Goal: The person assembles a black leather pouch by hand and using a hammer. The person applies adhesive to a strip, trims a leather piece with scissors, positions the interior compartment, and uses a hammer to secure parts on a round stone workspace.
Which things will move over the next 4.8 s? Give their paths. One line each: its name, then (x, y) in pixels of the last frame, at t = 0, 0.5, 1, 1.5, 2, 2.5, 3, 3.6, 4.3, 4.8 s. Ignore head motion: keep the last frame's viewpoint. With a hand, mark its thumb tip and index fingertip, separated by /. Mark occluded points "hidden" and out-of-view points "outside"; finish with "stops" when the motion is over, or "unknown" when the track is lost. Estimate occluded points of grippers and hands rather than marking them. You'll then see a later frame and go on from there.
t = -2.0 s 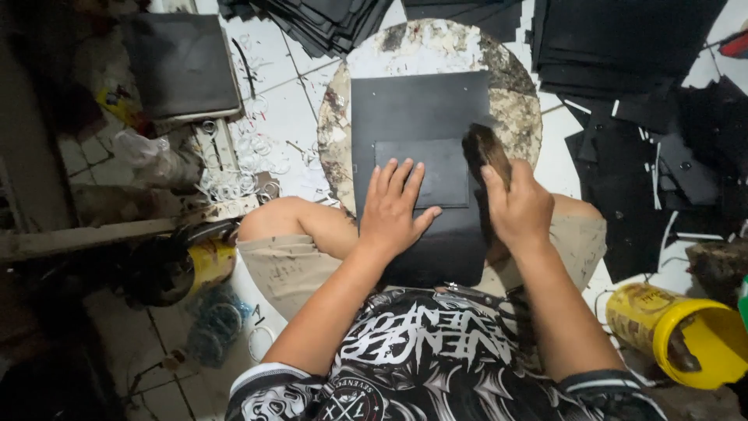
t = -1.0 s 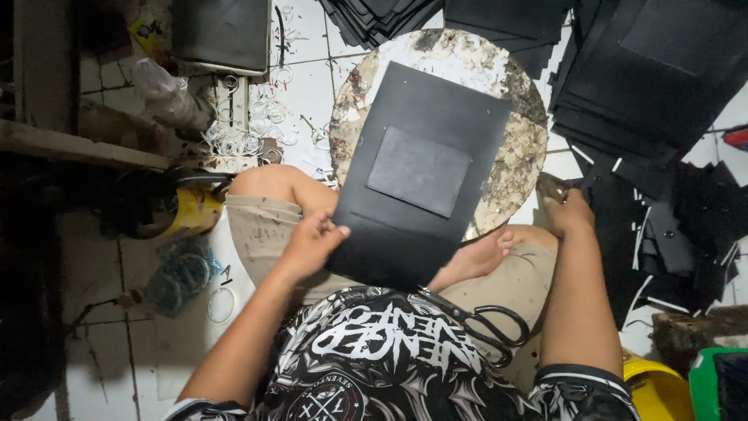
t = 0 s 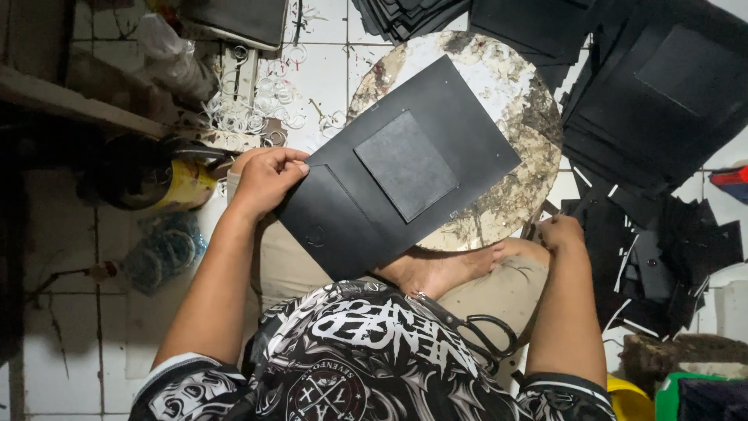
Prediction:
large black leather panel with pocket: (396, 171) (397, 168) (396, 181) (399, 191) (411, 184) (399, 191) (395, 207) (450, 105) (717, 101) (717, 101)
left hand: (303, 168)/(304, 157) (304, 169)/(304, 156) (304, 178)/(307, 161) (307, 182)/(311, 171) (288, 195)/(286, 183) (303, 248)/(302, 228) (307, 265)/(306, 254) (366, 62)/(366, 31) (465, 206)/(478, 162) (359, 156)/(340, 139)
right hand: (541, 226)/(545, 227) (537, 220)/(540, 226) (536, 223)/(539, 231) (544, 220)/(545, 230) (588, 207)/(591, 206) (504, 154)/(522, 133) (488, 138)/(500, 156) (575, 152)/(579, 137) (583, 174)/(575, 175) (566, 159)/(582, 144)

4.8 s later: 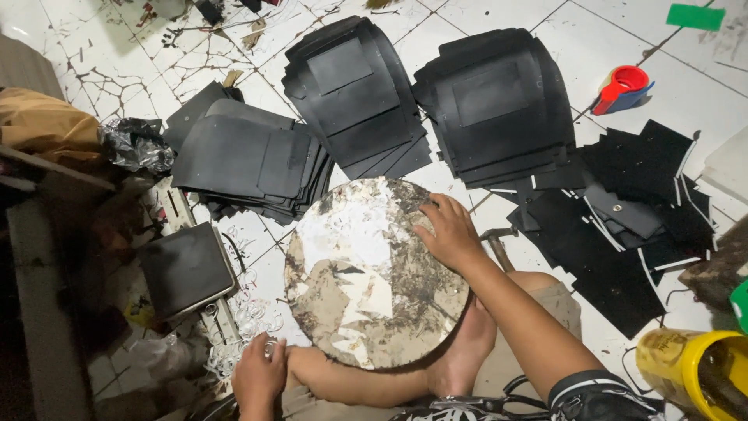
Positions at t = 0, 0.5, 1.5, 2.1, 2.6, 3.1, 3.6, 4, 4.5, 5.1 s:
large black leather panel with embossed flap: (242, 158) (242, 158) (242, 158) (242, 158) (237, 159) (236, 156) (240, 129) (352, 239) (348, 245) (328, 208)
left hand: (282, 340)/(267, 335) (321, 347)/(317, 358) (294, 309)/(292, 302) (257, 212)/(251, 212) (248, 190)/(242, 200) (241, 176)/(245, 181) (201, 141)/(206, 149) (440, 376)/(451, 348) (271, 283)/(246, 272) (227, 210)/(171, 191)
right hand: (416, 228)/(420, 208) (431, 230)/(435, 215) (422, 235)/(426, 221) (424, 229)/(428, 213) (426, 223)/(431, 207) (422, 222)/(426, 205) (411, 213)/(416, 199) (436, 190)/(434, 185) (400, 228)/(409, 200) (390, 206)/(386, 195)

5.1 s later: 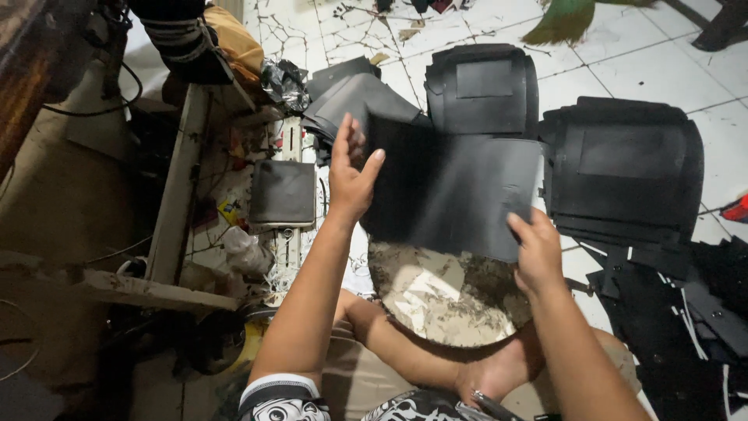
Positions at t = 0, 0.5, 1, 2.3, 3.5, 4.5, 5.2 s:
large black leather panel with embossed flap: (453, 193) (465, 257) (460, 270) (445, 274) (472, 267) stops
small black leather piece with snap: hidden hidden hidden hidden (508, 318) (479, 339) (488, 361)
left hand: (382, 153)/(349, 119) (439, 304)/(415, 291) (403, 324)/(396, 304) (390, 342)/(390, 325) (476, 326)/(488, 316) (453, 329)/(458, 319) (495, 334)/(489, 335)
right hand: (516, 214)/(514, 204) (450, 338)/(444, 346) (503, 341)/(533, 344) (582, 340)/(574, 339) (535, 351)/(518, 329) (524, 293)/(525, 288) (504, 326)/(503, 334)

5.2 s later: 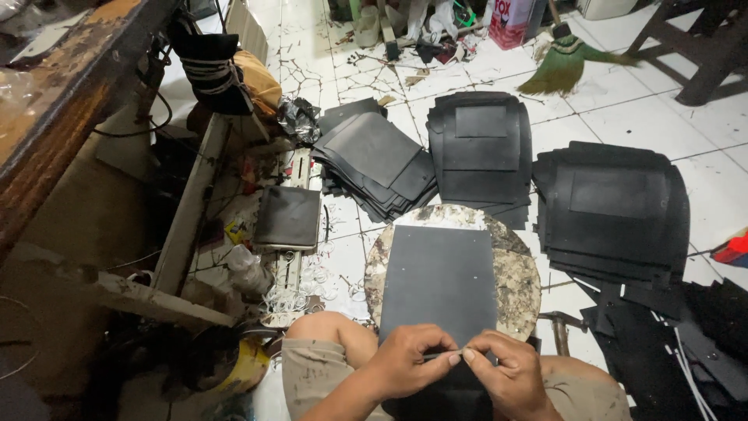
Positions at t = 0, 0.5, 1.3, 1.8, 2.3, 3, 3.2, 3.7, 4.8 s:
small black leather piece with snap: (450, 384) (455, 369) (451, 370) (469, 372) (470, 375) (461, 386) (469, 379) stops
left hand: (457, 355)/(453, 357) (410, 342)/(405, 343) (423, 333)/(427, 299) (465, 339)/(467, 340) (470, 340)/(466, 345) (472, 353)/(468, 357) (473, 341)/(476, 333) (475, 346)/(481, 333) (471, 351)/(472, 344)
right hand: (468, 349)/(467, 358) (505, 336)/(504, 342) (485, 338)/(482, 343) (487, 344)/(478, 342) (483, 348)/(477, 348) (479, 364)/(479, 368) (483, 351)/(483, 356) (484, 352)/(478, 359) (484, 355)/(478, 359)

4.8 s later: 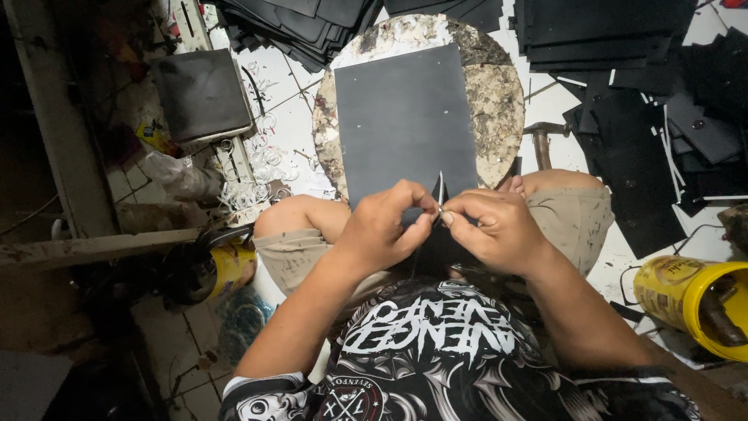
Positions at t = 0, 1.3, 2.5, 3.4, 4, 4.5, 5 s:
small black leather piece with snap: (438, 240) (448, 239) (445, 237) (482, 211) (438, 155) (381, 157) (351, 144)
left hand: (432, 213)/(431, 206) (444, 210)/(432, 225) (445, 210)/(431, 205) (273, 184)/(247, 154) (427, 204)/(429, 191) (393, 193)/(392, 179) (375, 183)/(379, 169)
right hand: (446, 213)/(440, 219) (452, 210)/(448, 219) (456, 210)/(453, 215) (533, 208)/(532, 213) (503, 190)/(499, 189) (493, 233)/(498, 231) (549, 316)/(556, 297)

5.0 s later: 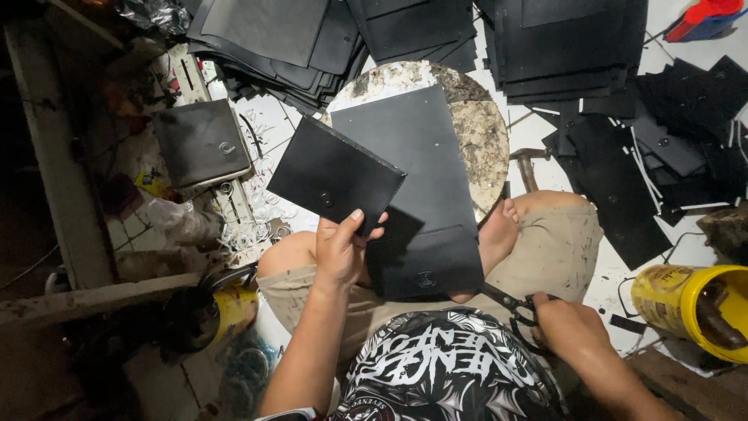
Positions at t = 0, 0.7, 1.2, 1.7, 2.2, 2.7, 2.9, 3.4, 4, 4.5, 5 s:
large black leather panel with embossed flap: (415, 187) (415, 187) (415, 187) (415, 187) (415, 187) (415, 187) (415, 187) (413, 209) (415, 229) (426, 247) (426, 247)
small black leather piece with snap: (337, 178) (365, 183) (373, 187) (373, 187) (340, 184) (455, 231) (454, 227) (517, 174) (518, 164) (420, 199) (414, 206)
large black scissors: (517, 308) (494, 235) (487, 233) (487, 232) (518, 284) (517, 293) (517, 298) (516, 311) (516, 311) (516, 311) hidden
left hand: (361, 212)/(364, 199) (379, 226)/(379, 209) (385, 232)/(384, 211) (383, 234)/(382, 220) (367, 216)/(378, 213) (400, 245)/(422, 216) (397, 246)/(383, 208) (383, 266)/(383, 267) (383, 297)/(385, 288) (368, 202)/(372, 197) (371, 210)/(365, 205)
right hand: (539, 330)/(545, 311) (479, 267)/(508, 227) (484, 254)/(507, 240) (483, 259)/(506, 246) (517, 313)/(526, 283) (495, 244)/(495, 255) (495, 233)/(486, 223) (549, 204)/(563, 206) (560, 189)/(571, 183) (460, 193)/(459, 183) (453, 194)/(460, 183)

